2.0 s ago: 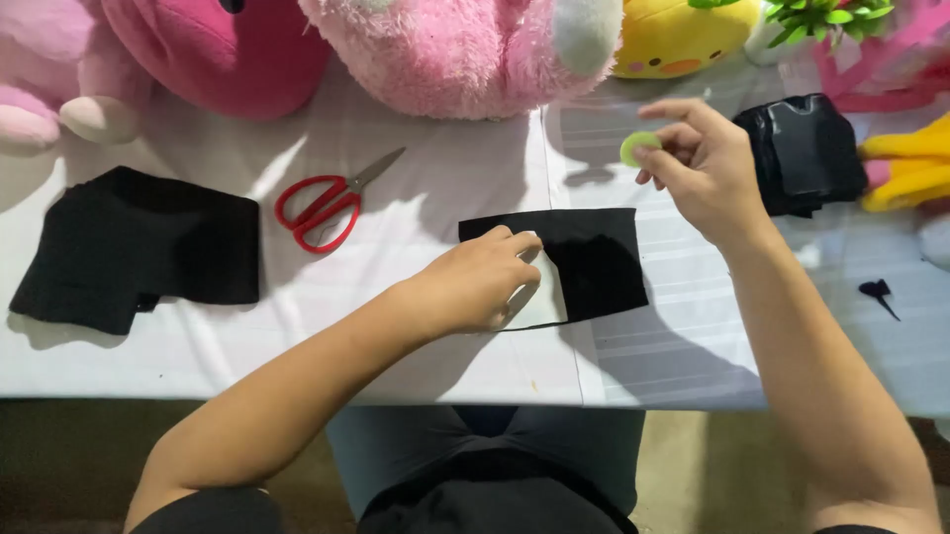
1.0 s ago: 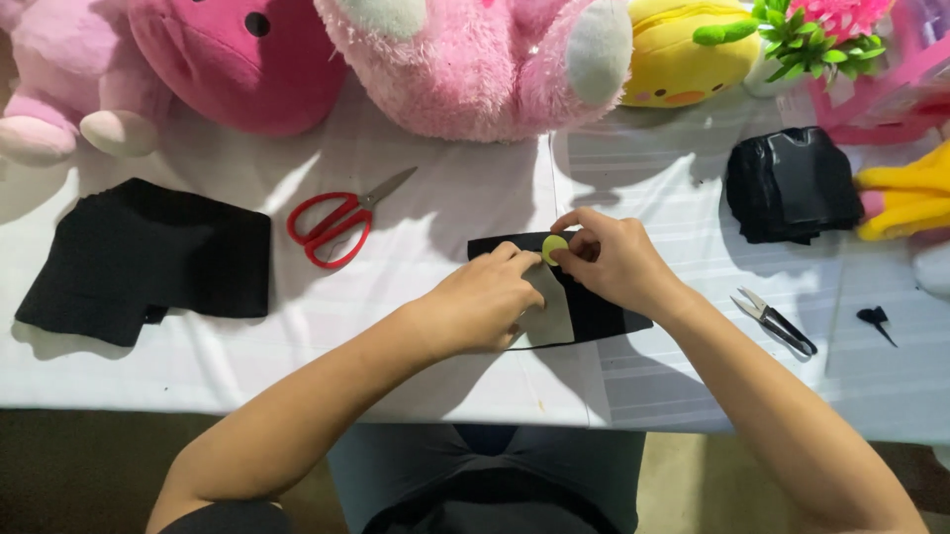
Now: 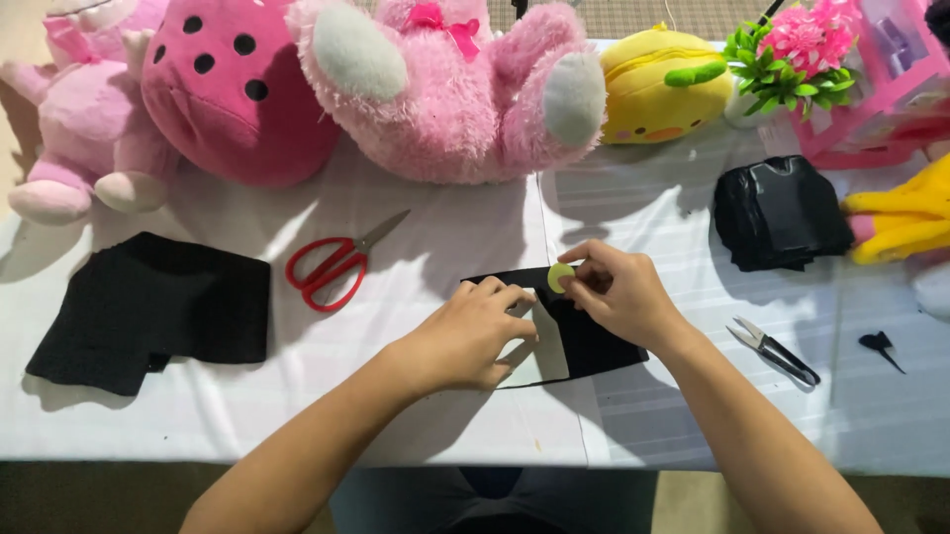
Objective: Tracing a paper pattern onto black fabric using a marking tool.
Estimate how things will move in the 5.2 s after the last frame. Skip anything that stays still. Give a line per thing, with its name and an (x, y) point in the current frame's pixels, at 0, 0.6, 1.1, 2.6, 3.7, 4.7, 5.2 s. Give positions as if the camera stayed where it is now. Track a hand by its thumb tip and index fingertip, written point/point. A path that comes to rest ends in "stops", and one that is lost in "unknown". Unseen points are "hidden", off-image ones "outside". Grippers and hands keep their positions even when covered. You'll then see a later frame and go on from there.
round yellow-green tailor's chalk: (561, 277) (547, 286) (545, 284) (523, 280) (519, 281) (543, 288) (550, 301)
right hand: (565, 283)/(563, 265) (552, 289)/(550, 274) (550, 286)/(548, 274) (529, 276)/(521, 272) (528, 279)/(522, 276) (542, 294)/(547, 280) (554, 304)/(548, 292)

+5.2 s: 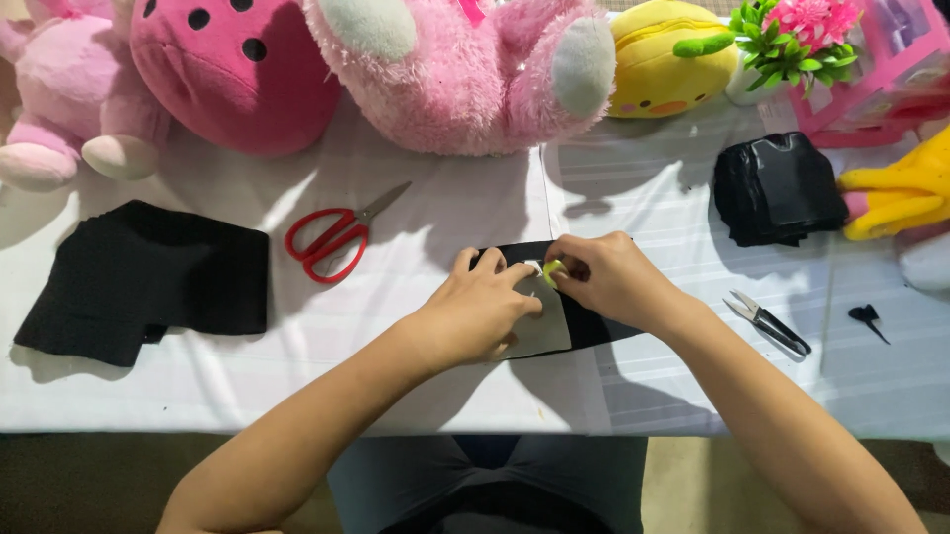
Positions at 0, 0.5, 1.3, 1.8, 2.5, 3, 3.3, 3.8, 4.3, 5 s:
round yellow-green tailor's chalk: (554, 273) (555, 274) (552, 269) (570, 290) (569, 292) (569, 290) (575, 293) (580, 284) (584, 280) (574, 292)
right hand: (558, 276)/(551, 264) (559, 279)/(552, 265) (555, 270)/(552, 258) (568, 291)/(573, 278) (569, 293)/(569, 281) (571, 288)/(566, 280) (581, 289)/(575, 279) (591, 288)/(583, 276) (592, 283)/(591, 281) (576, 299)/(577, 280)

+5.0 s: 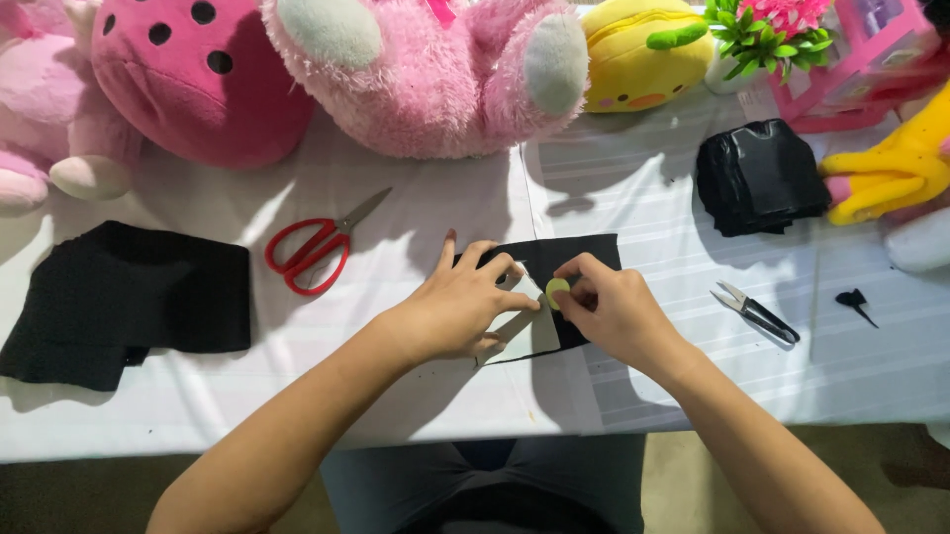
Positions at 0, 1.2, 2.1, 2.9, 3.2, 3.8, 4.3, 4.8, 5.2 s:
round yellow-green tailor's chalk: (558, 292) (566, 326) hidden (568, 338) (560, 313) (567, 338) (580, 327) (546, 319) (541, 304)
left hand: (496, 346)/(525, 310) (496, 343)/(540, 318) (539, 334)/(534, 328) (538, 337)/(536, 323) (532, 338)/(537, 322) (538, 340)/(538, 323) (539, 342)/(528, 276) (500, 344)/(516, 259) (497, 347)/(515, 256)
right hand: (560, 299)/(561, 280) (570, 334)/(569, 315) (582, 369)/(561, 340) (572, 346)/(574, 329) (562, 314)/(566, 307) (570, 341)/(570, 329) (588, 326)/(572, 310) (544, 319)/(541, 316) (545, 305)/(539, 301)

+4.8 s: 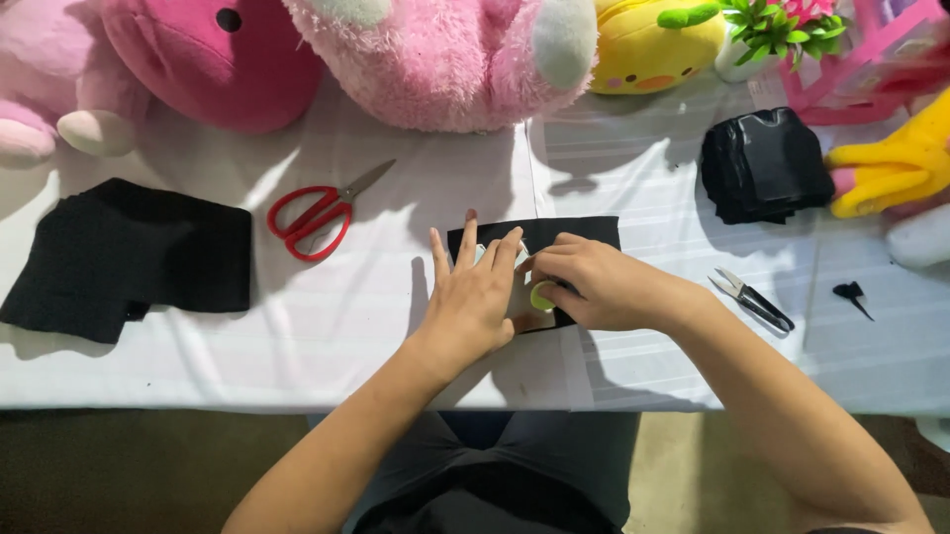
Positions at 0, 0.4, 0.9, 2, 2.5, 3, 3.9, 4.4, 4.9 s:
round yellow-green tailor's chalk: (543, 295) (539, 281) (539, 287) (479, 235) (467, 235) (481, 226) (490, 240) (501, 233) (493, 240)
left hand: (496, 319)/(516, 235) (494, 321)/(516, 232) (505, 312)/(498, 268) (519, 316)/(494, 281) (503, 307)/(495, 279) stops
right hand: (542, 295)/(539, 292) (543, 281)/(538, 278) (544, 283)/(534, 278) (491, 230)/(485, 230) (474, 228)/(472, 231) (489, 223)/(489, 222) (495, 239)/(493, 234) (509, 231)/(504, 223) (499, 240)/(498, 236)

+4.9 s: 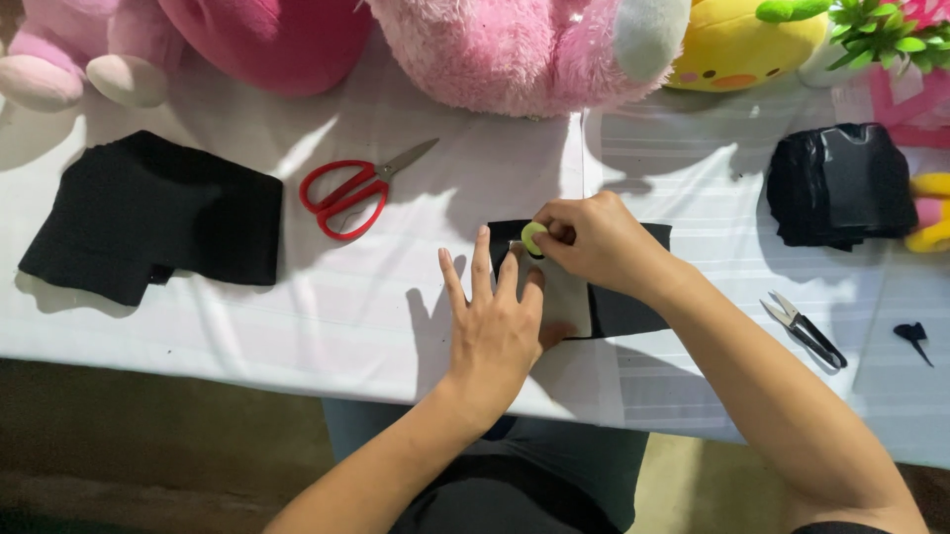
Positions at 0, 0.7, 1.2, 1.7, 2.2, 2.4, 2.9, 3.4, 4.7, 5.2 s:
round yellow-green tailor's chalk: (534, 237) (537, 235) (543, 228) (535, 225) (534, 233) (541, 220) (535, 227) (550, 221) (542, 237) (534, 239)
left hand: (543, 310)/(535, 278) (527, 314)/(536, 277) (524, 312)/(535, 280) (548, 342)/(537, 282) (549, 340)/(536, 279) (557, 337)/(538, 277) (563, 335)/(538, 277) (563, 337)/(536, 280) (541, 343)/(536, 281) (556, 332)/(536, 276)
right hand: (540, 237)/(540, 233) (544, 235)/(550, 236) (555, 228)/(549, 223) (551, 228)/(541, 221) (548, 228)/(536, 215) (550, 214)/(542, 201) (548, 236)/(543, 221) (554, 225)/(541, 209) (548, 241)/(547, 227) (541, 241)/(531, 229)

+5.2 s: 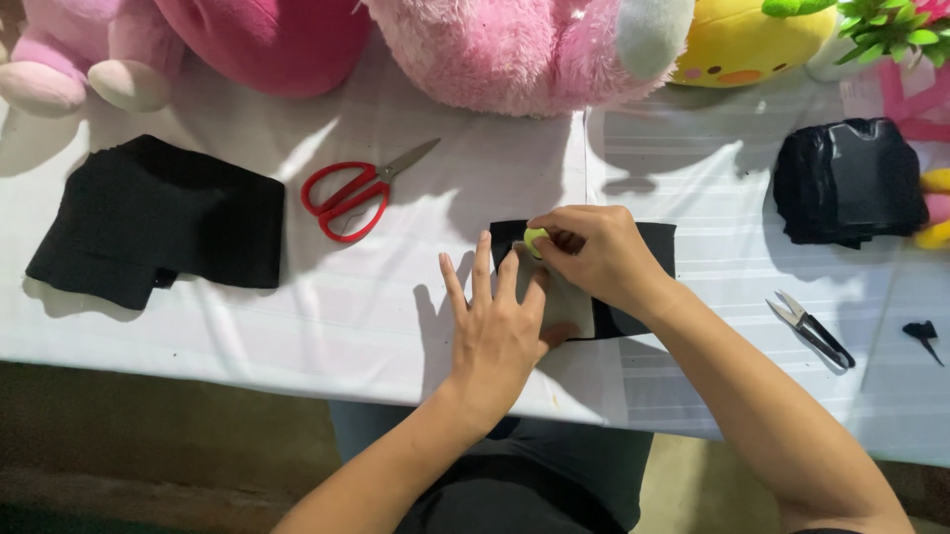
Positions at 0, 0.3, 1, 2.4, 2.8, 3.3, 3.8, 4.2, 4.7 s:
round yellow-green tailor's chalk: (537, 240) (539, 237) (539, 246) (539, 253) (559, 228) hidden hidden hidden hidden
left hand: (560, 334)/(539, 278) (544, 344)/(539, 283) (550, 332)/(539, 279) (560, 327)/(542, 278) (573, 331)/(542, 281) (576, 327)/(541, 276) (517, 295)/(528, 283) (521, 301)/(548, 251) (512, 292)/(540, 289)
right hand: (545, 242)/(534, 230) (548, 238)/(540, 219) (548, 241)/(538, 234) (553, 247)/(541, 246) (577, 219)/(559, 219) (586, 265)/(566, 267) stops

